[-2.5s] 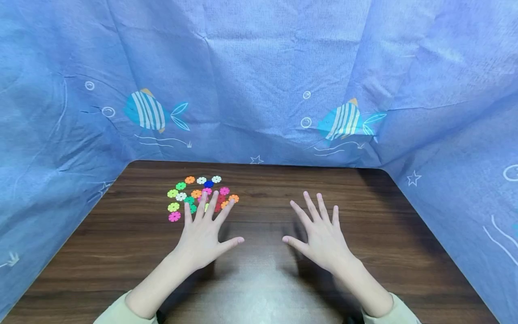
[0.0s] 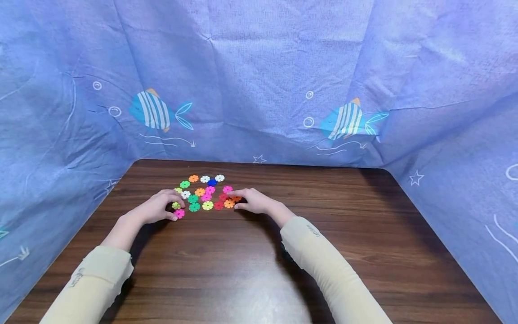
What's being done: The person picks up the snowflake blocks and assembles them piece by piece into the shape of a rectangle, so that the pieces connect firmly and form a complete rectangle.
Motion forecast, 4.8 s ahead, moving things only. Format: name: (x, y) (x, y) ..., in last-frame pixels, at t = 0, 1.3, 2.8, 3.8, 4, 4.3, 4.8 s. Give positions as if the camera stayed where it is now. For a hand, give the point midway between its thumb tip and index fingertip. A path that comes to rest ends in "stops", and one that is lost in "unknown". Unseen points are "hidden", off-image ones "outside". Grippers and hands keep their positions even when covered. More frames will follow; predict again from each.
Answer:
pink snowflake block: (179, 213) (180, 211) (239, 193) (264, 200) (266, 201) (269, 202) (269, 206)
orange snowflake block: (229, 204) (236, 205) (285, 195) (279, 200) (279, 200) (280, 201) (278, 207)
left hand: (178, 215) (179, 214) (239, 191) (265, 196) (267, 197) (269, 198) (270, 204)
right hand: (229, 202) (234, 205) (282, 196) (280, 202) (279, 203) (279, 204) (279, 209)

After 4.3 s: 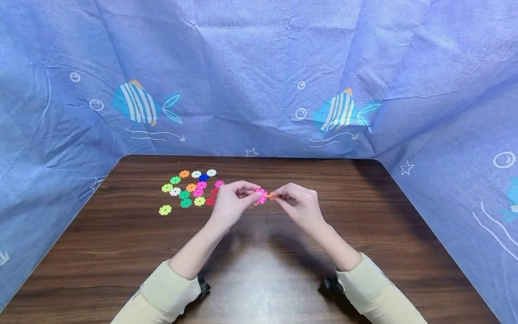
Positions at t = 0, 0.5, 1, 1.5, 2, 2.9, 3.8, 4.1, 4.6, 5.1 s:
pink snowflake block: (261, 197) (262, 201) (260, 203) (278, 193) (285, 192) (285, 193) (283, 193) (284, 193) (282, 193) (272, 195)
orange snowflake block: (273, 195) (271, 201) (270, 202) (288, 192) (295, 190) (295, 189) (294, 191) (295, 192) (294, 193) (285, 194)
yellow snowflake block: (165, 210) (165, 210) (165, 210) (165, 210) (165, 210) (166, 208) (167, 211) (173, 204) (198, 192) (222, 186)
left hand: (261, 193) (263, 199) (261, 199) (225, 192) (177, 189) (167, 210) (169, 212) (175, 205) (200, 193) (223, 184)
right hand: (272, 198) (272, 204) (269, 204) (288, 194) (292, 193) (292, 193) (285, 195) (286, 198) (284, 197) (274, 198)

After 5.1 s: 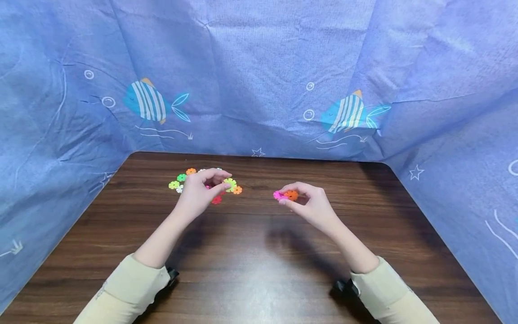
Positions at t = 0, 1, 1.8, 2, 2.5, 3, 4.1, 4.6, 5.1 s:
pink snowflake block: (278, 195) (270, 197) (270, 198) (270, 197) (278, 196) (283, 199) (286, 196) (288, 193) (289, 192)
orange snowflake block: (291, 194) (281, 194) (282, 195) (280, 194) (289, 196) (294, 197) (297, 195) stops
yellow snowflake block: (230, 184) (257, 194) (260, 196) (260, 195) (267, 196) (271, 196) (275, 193) stops
red snowflake block: (217, 200) (217, 200) (217, 200) (217, 200) (217, 200) (217, 200) (217, 199) (222, 194) (236, 189)
left hand: (230, 183) (257, 192) (260, 196) (260, 196) (240, 191) (218, 191) (216, 197) (222, 191) (235, 186)
right hand: (281, 199) (268, 198) (269, 200) (267, 199) (273, 198) (276, 200) (279, 196) stops

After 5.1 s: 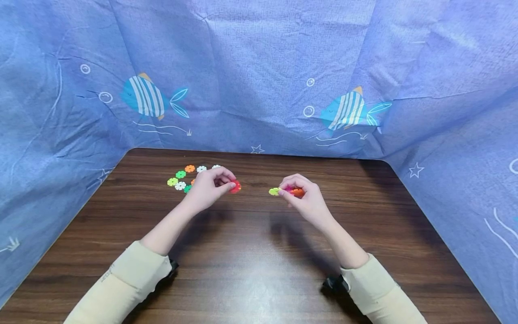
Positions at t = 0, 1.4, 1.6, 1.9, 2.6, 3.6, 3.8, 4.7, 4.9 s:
orange snowflake block: (298, 193) (292, 193) (293, 193) (293, 194) (302, 196) (307, 197) (307, 198) hidden hidden
yellow snowflake block: (274, 191) (268, 192) (269, 192) (270, 194) (279, 194) (286, 195) stops
red snowflake block: (235, 186) (258, 191) (259, 191) (262, 193) (270, 194) (277, 196) stops
left hand: (234, 184) (256, 188) (258, 189) (260, 191) (250, 188) (204, 191) (204, 197) (204, 197) (205, 193)

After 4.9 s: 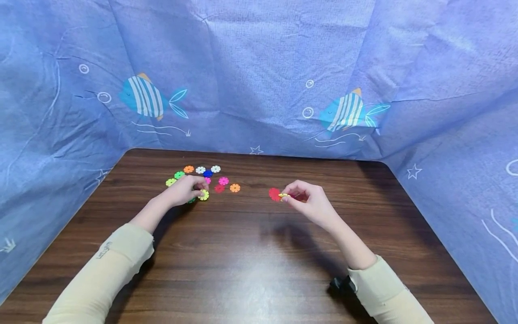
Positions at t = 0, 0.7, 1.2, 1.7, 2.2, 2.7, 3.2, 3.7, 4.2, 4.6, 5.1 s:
orange snowflake block: hidden hidden (301, 199) (297, 200) (295, 199) (293, 198) (294, 202) (294, 206) (295, 211) (299, 211) (301, 212)
yellow snowflake block: (203, 194) (216, 184) (234, 181) (248, 183) (257, 187) (259, 187) (259, 189) (259, 187) (266, 185) (270, 186) (272, 187)
left hand: (204, 194) (218, 183) (233, 178) (247, 179) (255, 183) (258, 183) (257, 186) (253, 185) (227, 180) (209, 181) (192, 189)
right hand: (284, 199) (282, 197) (280, 195) (275, 198) (272, 197) (272, 196) (269, 196) (269, 196) (276, 195) (280, 195) (282, 196)

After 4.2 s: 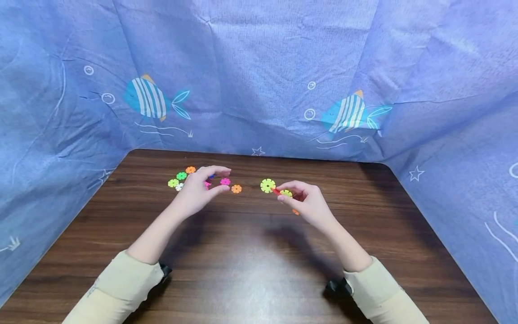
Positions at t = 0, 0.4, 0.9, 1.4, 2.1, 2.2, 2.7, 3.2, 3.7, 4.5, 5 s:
green snowflake block: (192, 199) (192, 199) (192, 199) (191, 199) (192, 199) (192, 199) (200, 193) (212, 182) (223, 173) (249, 181) (256, 185)
left hand: (229, 181) (211, 182) (194, 189) (191, 197) (192, 200) (192, 199) (199, 191) (211, 180) (223, 170) (248, 178) (256, 183)

